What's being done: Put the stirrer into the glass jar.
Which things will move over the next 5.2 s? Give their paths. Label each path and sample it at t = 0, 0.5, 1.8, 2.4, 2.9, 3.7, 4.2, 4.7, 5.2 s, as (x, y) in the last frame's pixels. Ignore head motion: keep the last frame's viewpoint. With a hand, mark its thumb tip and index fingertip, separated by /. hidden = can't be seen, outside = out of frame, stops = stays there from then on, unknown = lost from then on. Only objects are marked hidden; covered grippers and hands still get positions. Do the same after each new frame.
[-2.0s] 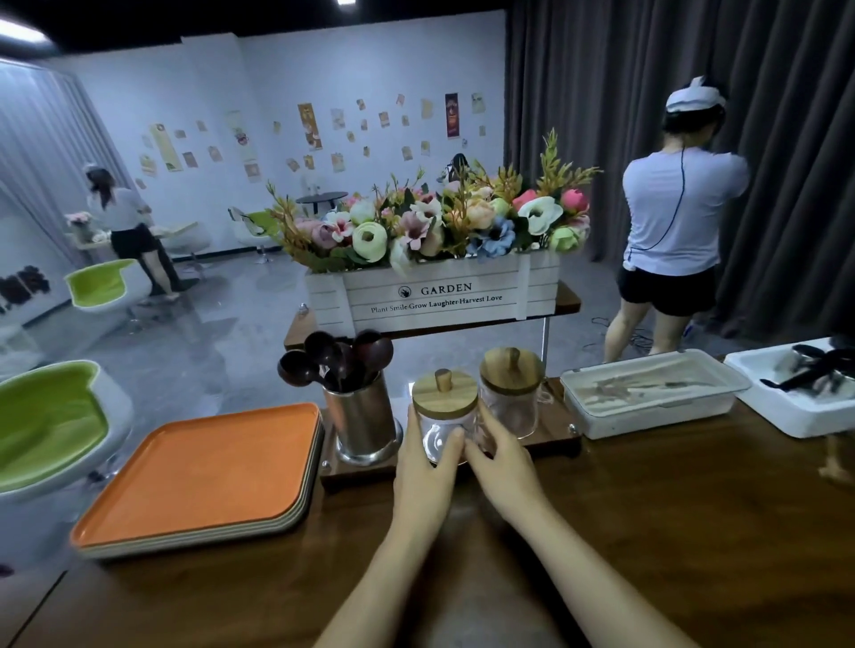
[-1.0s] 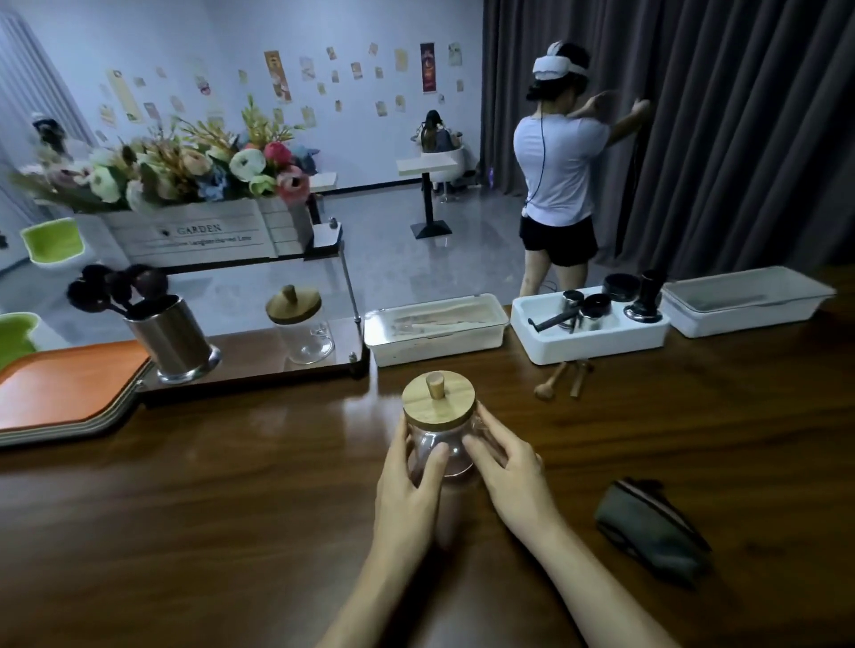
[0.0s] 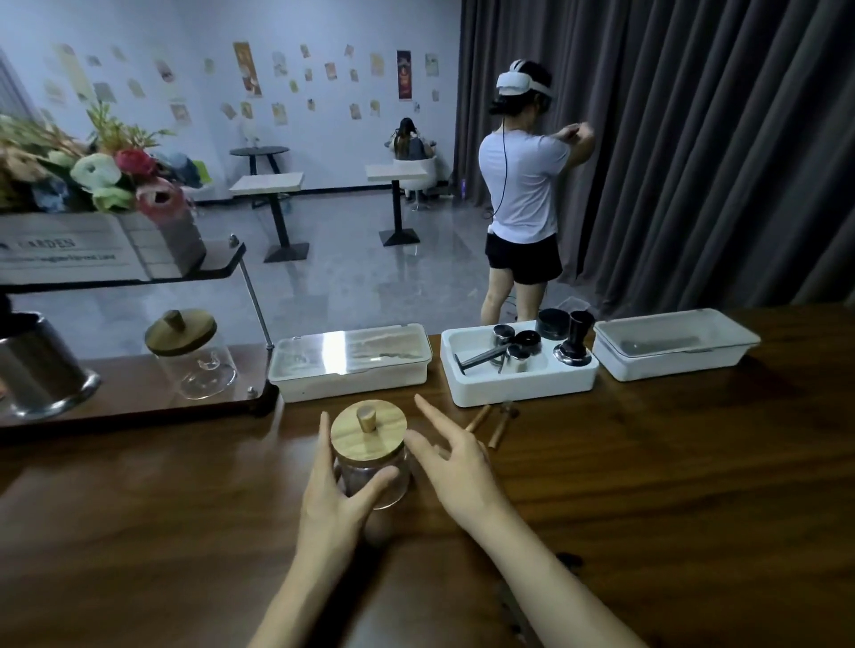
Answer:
clear glass jar: (373, 472) (376, 475) (367, 480) (368, 480) (371, 491) stops
round wooden lid with knob: (369, 429) (368, 428) (395, 435) stops
light wooden stirring spoon: (477, 420) (477, 420) hidden (453, 450) (442, 465) (405, 419) (378, 470) (377, 478) (377, 478)
left hand: (401, 473)/(328, 411) (397, 464)/(358, 421) (388, 495)/(339, 430) (388, 495)/(338, 430) (394, 506)/(340, 440) stops
right hand: (405, 435)/(414, 397) (370, 428)/(371, 402) (406, 413)/(410, 416) (460, 436)/(455, 436) (464, 445)/(460, 444) (440, 395)/(435, 405) (382, 437)/(380, 449) (403, 421)/(390, 415) (396, 425)/(397, 413)

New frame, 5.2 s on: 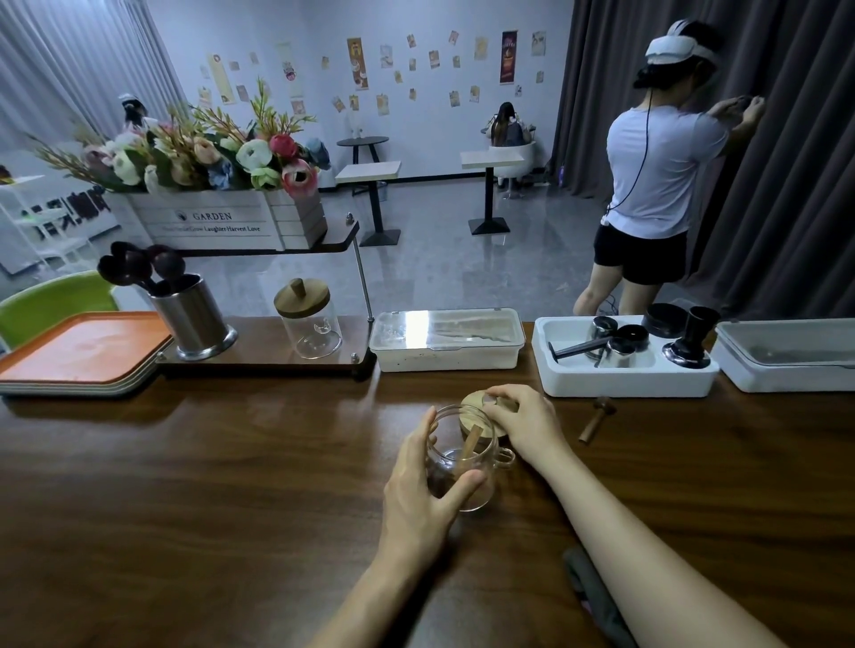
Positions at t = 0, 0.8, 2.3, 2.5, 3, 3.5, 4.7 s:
clear glass jar: (464, 460) (456, 472) (318, 444) (234, 409) (237, 336) (252, 331) (252, 329)
round wooden lid with knob: (488, 413) (452, 424) (311, 402) (222, 370) (223, 301) (239, 299) (239, 298)
left hand: (481, 473)/(432, 405) (475, 480)/(409, 400) (298, 432)/(282, 383) (208, 396)/(200, 354) (220, 324)/(203, 294) (229, 318)/(227, 295) (304, 320)/(286, 287)
right hand: (486, 404)/(487, 393) (457, 419)/(448, 397) (315, 432)/(320, 400) (224, 397)/(226, 372) (203, 311)/(241, 307) (237, 324)/(264, 298) (318, 336)/(334, 298)

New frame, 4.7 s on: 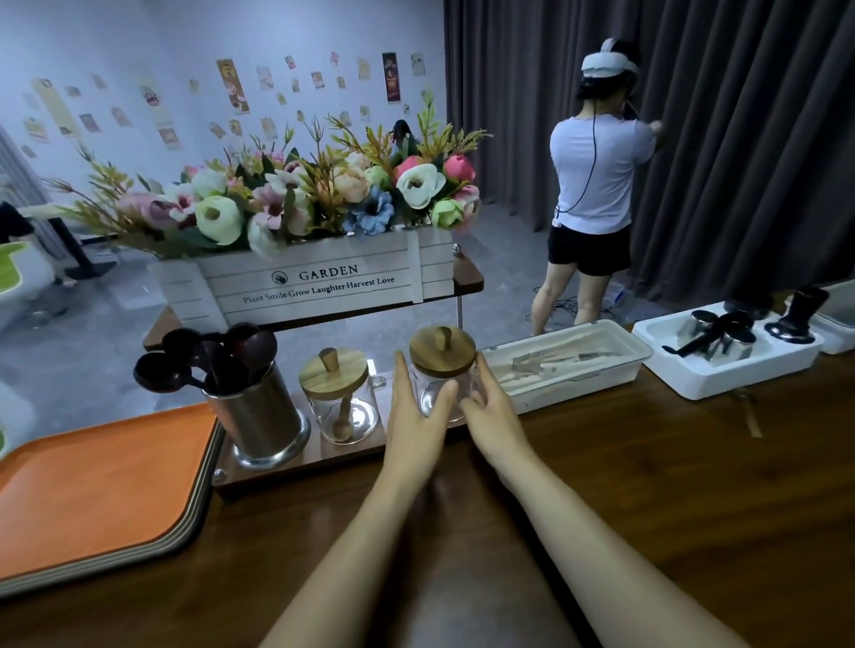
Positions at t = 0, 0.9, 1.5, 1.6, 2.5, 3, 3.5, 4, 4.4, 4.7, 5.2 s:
clear glass jar: (445, 389) (634, 498) (747, 555) (755, 559) (707, 529) (714, 517) (711, 505) (716, 504) (728, 518) (730, 523) (716, 519)
round wooden lid with knob: (442, 350) (644, 451) (786, 507) (789, 509) (760, 440) (720, 441) stops
dark wooden stirring spoon: (749, 415) (749, 415) (749, 415) (749, 415) (749, 415) (749, 415) (749, 415) (738, 419) (741, 430) (761, 425) (765, 427)
left hand: (454, 381)/(400, 345) (697, 516)/(602, 454) outside/(728, 501) outside/(734, 492) (806, 553)/(711, 485) (800, 534)/(726, 468) (792, 526)/(721, 461) (800, 526)/(732, 461) (820, 540)/(745, 475) (814, 546)/(763, 485) (812, 545)/(722, 476)
right hand: (463, 396)/(473, 346) (696, 523)/(680, 444) (843, 554)/(840, 492) (832, 536)/(802, 470) (770, 434)/(751, 408) (722, 436)/(717, 428) (753, 419)/(734, 406) (767, 440)/(748, 413) (778, 440)/(770, 434) (808, 420)/(790, 420) (822, 421)/(804, 423)

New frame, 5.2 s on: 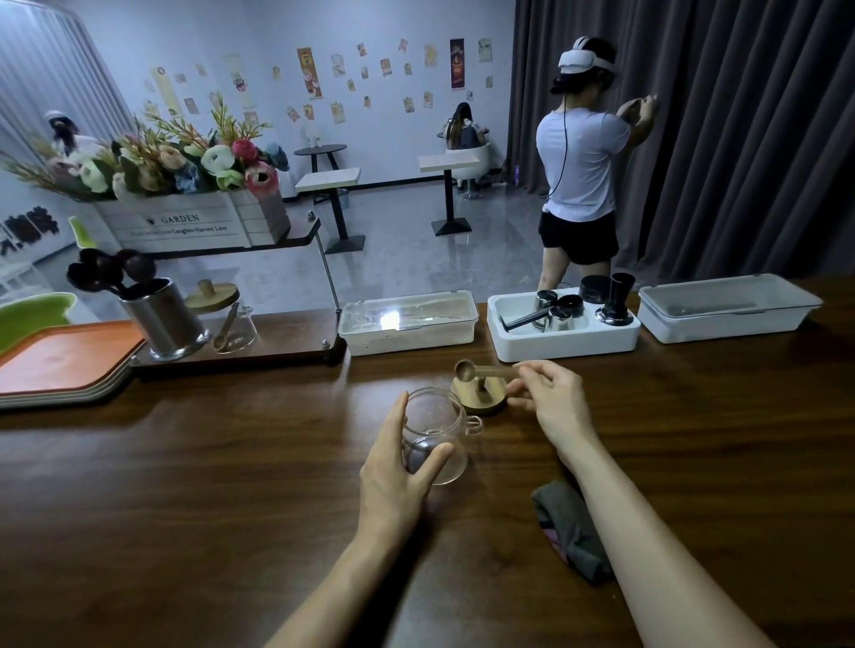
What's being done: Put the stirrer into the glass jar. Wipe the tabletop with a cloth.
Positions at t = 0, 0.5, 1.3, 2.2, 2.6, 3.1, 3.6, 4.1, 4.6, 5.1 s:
clear glass jar: (434, 436) (433, 436) (434, 437) (432, 443) (432, 446) (427, 445) (344, 410) (277, 326) (288, 324) (288, 323)
round wooden lid with knob: (480, 390) (480, 390) hidden (423, 393) (426, 398) (421, 400) (336, 370) (269, 291) (279, 292) (278, 293)
dark wooden stirring spoon: (486, 371) (460, 371) (437, 430) hidden hidden hidden hidden (272, 325) (286, 326) (289, 324)
left hand: (450, 447)/(405, 390) (451, 446)/(401, 390) (451, 447)/(403, 392) (444, 443)/(399, 392) (425, 414)/(398, 380) (421, 421)/(398, 382) (339, 397)/(306, 355) (269, 314)/(256, 288) (277, 324)/(258, 291) (270, 360)/(256, 327)
right hand: (524, 370)/(513, 371) (493, 364)/(485, 362) (458, 385)/(445, 379) (426, 386)/(424, 379) (426, 401)/(425, 377) (437, 407)/(454, 372) (353, 397)/(367, 367) (283, 306)/(296, 294) (286, 304)/(295, 292) (305, 340)/(316, 326)

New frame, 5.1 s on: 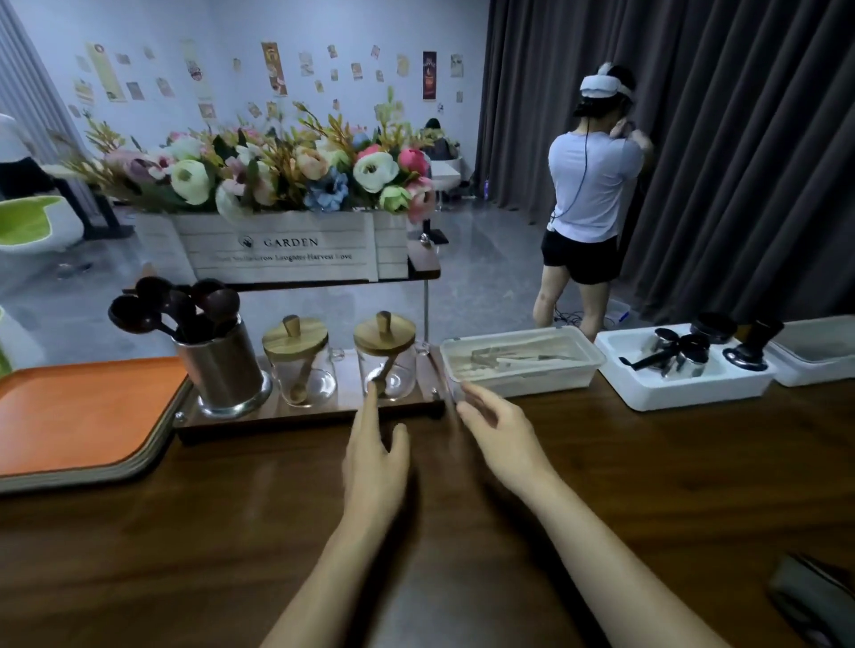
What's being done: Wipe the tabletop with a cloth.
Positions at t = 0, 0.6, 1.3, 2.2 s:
dark gray-green folded cloth: (815, 601) (815, 601) (724, 594) (552, 419)
left hand: (398, 424)/(372, 380) (782, 618)/(779, 569) outside/(741, 600) (538, 443)/(543, 407)
right hand: (459, 402)/(459, 381) outside outside/(789, 605) (581, 445)/(573, 407)

